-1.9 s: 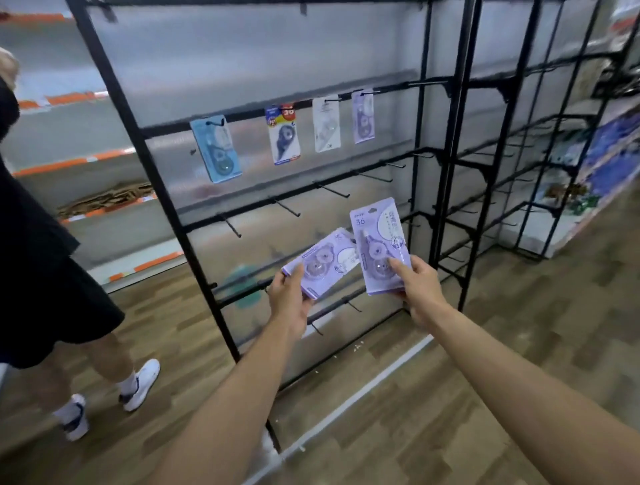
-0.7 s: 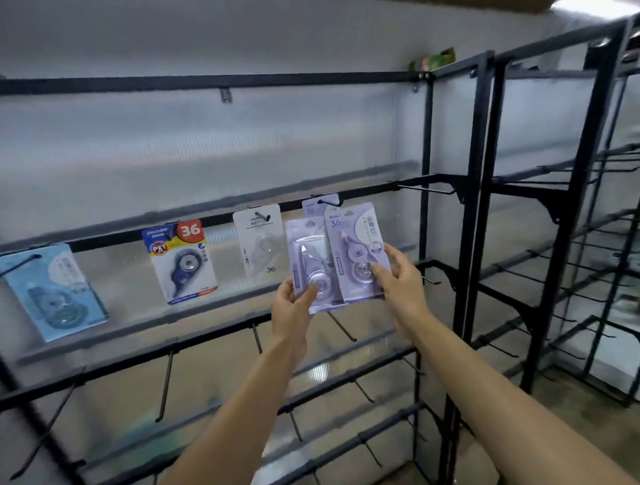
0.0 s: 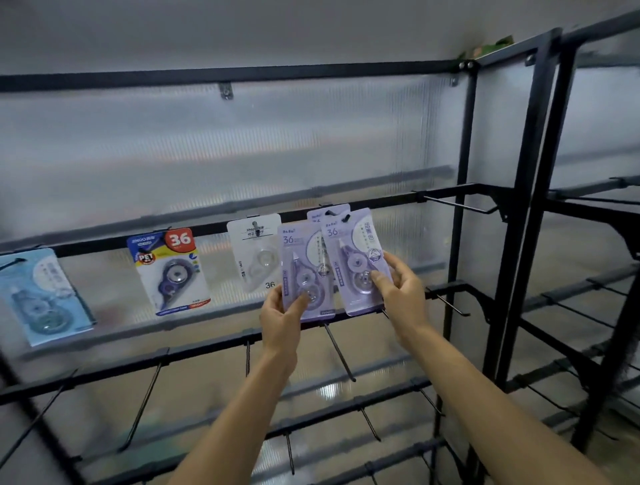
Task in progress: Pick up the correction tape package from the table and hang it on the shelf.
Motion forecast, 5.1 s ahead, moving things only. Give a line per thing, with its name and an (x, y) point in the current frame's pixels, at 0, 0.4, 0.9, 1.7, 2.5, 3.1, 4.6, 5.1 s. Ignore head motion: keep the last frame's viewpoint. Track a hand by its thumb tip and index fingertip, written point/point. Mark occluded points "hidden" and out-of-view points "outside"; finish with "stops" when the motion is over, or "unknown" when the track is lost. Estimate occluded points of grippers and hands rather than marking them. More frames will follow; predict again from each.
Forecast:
purple correction tape package: (357, 262) (343, 246) (331, 213) hidden hidden hidden hidden hidden
purple correction tape package: (307, 271) (329, 278) (372, 258) (353, 244) hidden hidden hidden hidden
left hand: (309, 290)/(299, 280) (305, 295)/(303, 288) (341, 273)/(338, 269) (339, 268)/(329, 288) outside unknown
right hand: (371, 270)/(377, 250) (347, 259)/(349, 263) (360, 264)/(351, 271) (387, 295)/(380, 290) outside unknown

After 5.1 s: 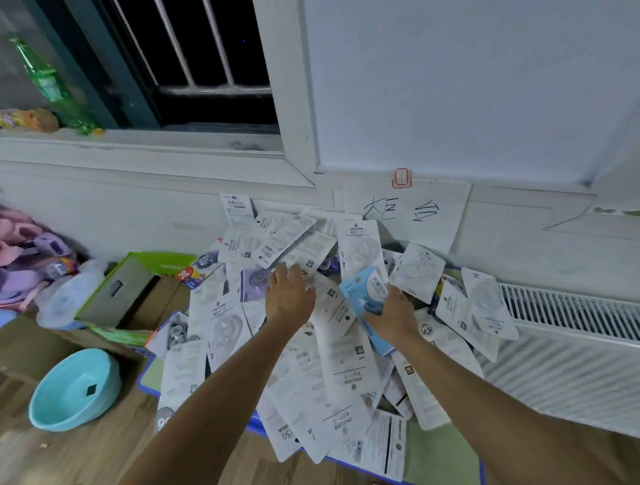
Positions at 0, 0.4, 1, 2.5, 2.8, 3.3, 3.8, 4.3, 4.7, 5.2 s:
blue correction tape package: (368, 303) (370, 297) (374, 276) hidden hidden hidden hidden hidden hidden hidden
blue correction tape package: (285, 240) (286, 230) (297, 213) hidden hidden hidden hidden hidden hidden hidden
left hand: (312, 281)/(295, 265) (294, 255)/(281, 239) (273, 239)/(279, 226) unknown
right hand: (365, 315)/(386, 295) (361, 307)/(390, 289) (365, 288)/(403, 265) unknown

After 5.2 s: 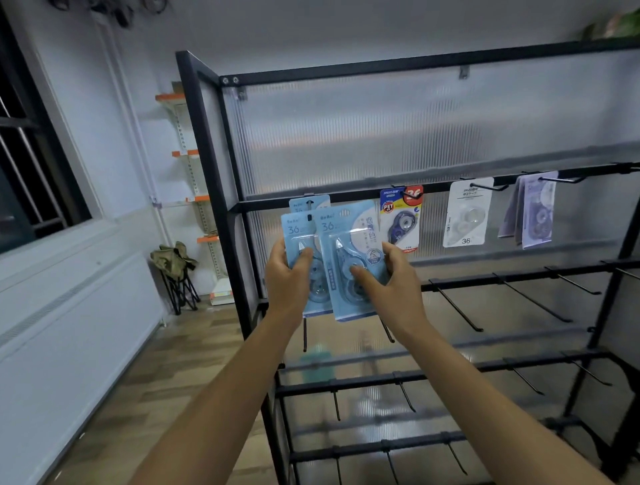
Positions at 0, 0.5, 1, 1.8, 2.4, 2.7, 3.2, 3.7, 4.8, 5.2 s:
blue correction tape package: (352, 260) (327, 262) (320, 261) (312, 236) stops
blue correction tape package: (305, 263) (301, 214) (307, 209) hidden hidden hidden hidden hidden hidden hidden
left hand: (306, 246)/(303, 238) (297, 234)/(296, 241) (295, 225)/(294, 224) (290, 267)/(280, 251) (152, 469)/(165, 436) outside unknown
right hand: (351, 266)/(368, 243) (324, 263)/(342, 233) (317, 261)/(327, 240) (307, 260)/(334, 245) (174, 475)/(170, 429) outside unknown

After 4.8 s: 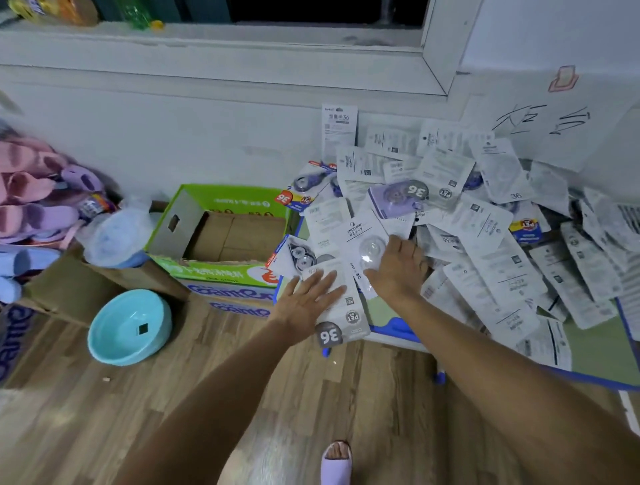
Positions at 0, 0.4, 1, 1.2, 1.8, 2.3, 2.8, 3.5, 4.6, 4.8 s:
white correction tape package: (364, 247) (396, 248) (508, 307) (590, 327) hidden hidden hidden hidden hidden hidden
red and blue correction tape package: (335, 303) (351, 268) (425, 240) (483, 256) outside hidden hidden hidden hidden hidden
left hand: (319, 318)/(342, 282) (324, 271)/(342, 253) (408, 230)/(400, 253) (466, 244)/(464, 254) outside unknown
right hand: (366, 270)/(394, 241) (399, 274)/(418, 253) (502, 299)/(510, 289) (578, 321)/(603, 312) unknown

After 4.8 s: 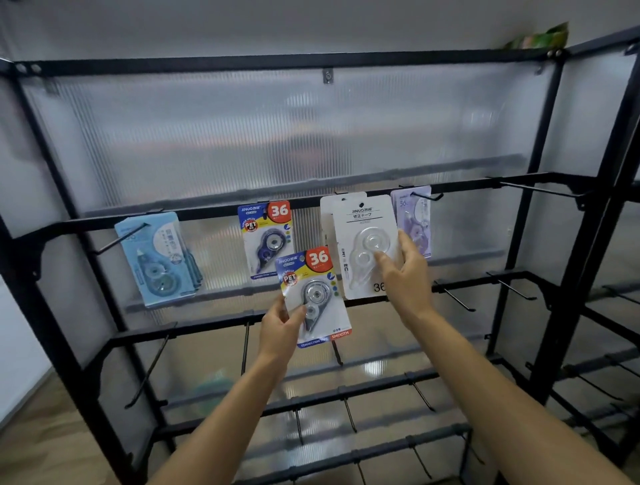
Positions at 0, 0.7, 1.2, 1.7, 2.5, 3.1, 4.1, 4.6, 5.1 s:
white correction tape package: (367, 247) (349, 234) (347, 231) (347, 231) (347, 231) (347, 231) (347, 231) (347, 231) hidden
red and blue correction tape package: (313, 297) (328, 297) (396, 282) (492, 255) (597, 239) (561, 232) (510, 210) hidden hidden
left hand: (305, 304)/(302, 292) (318, 302)/(313, 295) (379, 290)/(374, 279) (477, 264)/(468, 249) (517, 272)/(508, 262) (507, 271)/(499, 262) (433, 288)/(428, 270) (227, 454)/(220, 416) unknown
right hand: (375, 248)/(398, 226) (356, 240)/(370, 232) (404, 249)/(403, 248) (489, 241)/(495, 229) (603, 223)/(613, 209) (565, 219)/(573, 204) (454, 259)/(450, 254) (250, 420)/(242, 405) unknown

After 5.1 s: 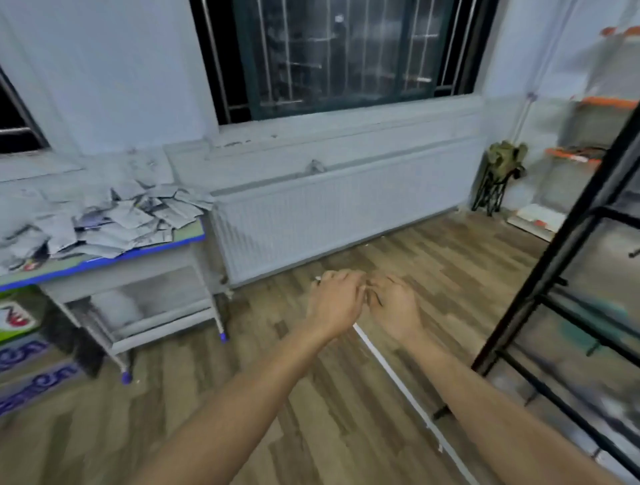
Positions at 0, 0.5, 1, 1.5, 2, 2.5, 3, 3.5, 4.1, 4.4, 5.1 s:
white correction tape package: hidden (129, 187) (129, 187) (129, 187) (126, 184) (129, 183) (135, 163) (168, 169) (274, 205) (352, 255) outside
red and blue correction tape package: hidden (98, 195) (98, 195) (98, 195) (102, 198) (110, 193) (103, 164) (149, 172) (261, 198) (335, 236) outside
left hand: (362, 284)/(363, 273) (228, 239)/(225, 232) (158, 224)/(146, 218) (115, 202)/(104, 200) (90, 212)/(98, 189) (95, 197)/(107, 187) (92, 162)/(90, 167) (138, 168)/(139, 170) (254, 188)/(254, 194) (331, 225)/(328, 231) outside
right hand: (374, 293)/(368, 286) (242, 240)/(240, 236) (176, 225)/(175, 221) (138, 203)/(140, 201) (128, 190)/(136, 186) (126, 188)/(141, 181) (131, 167)/(142, 166) (163, 173)/(174, 172) (267, 212)/(281, 212) (345, 263)/(362, 262) outside

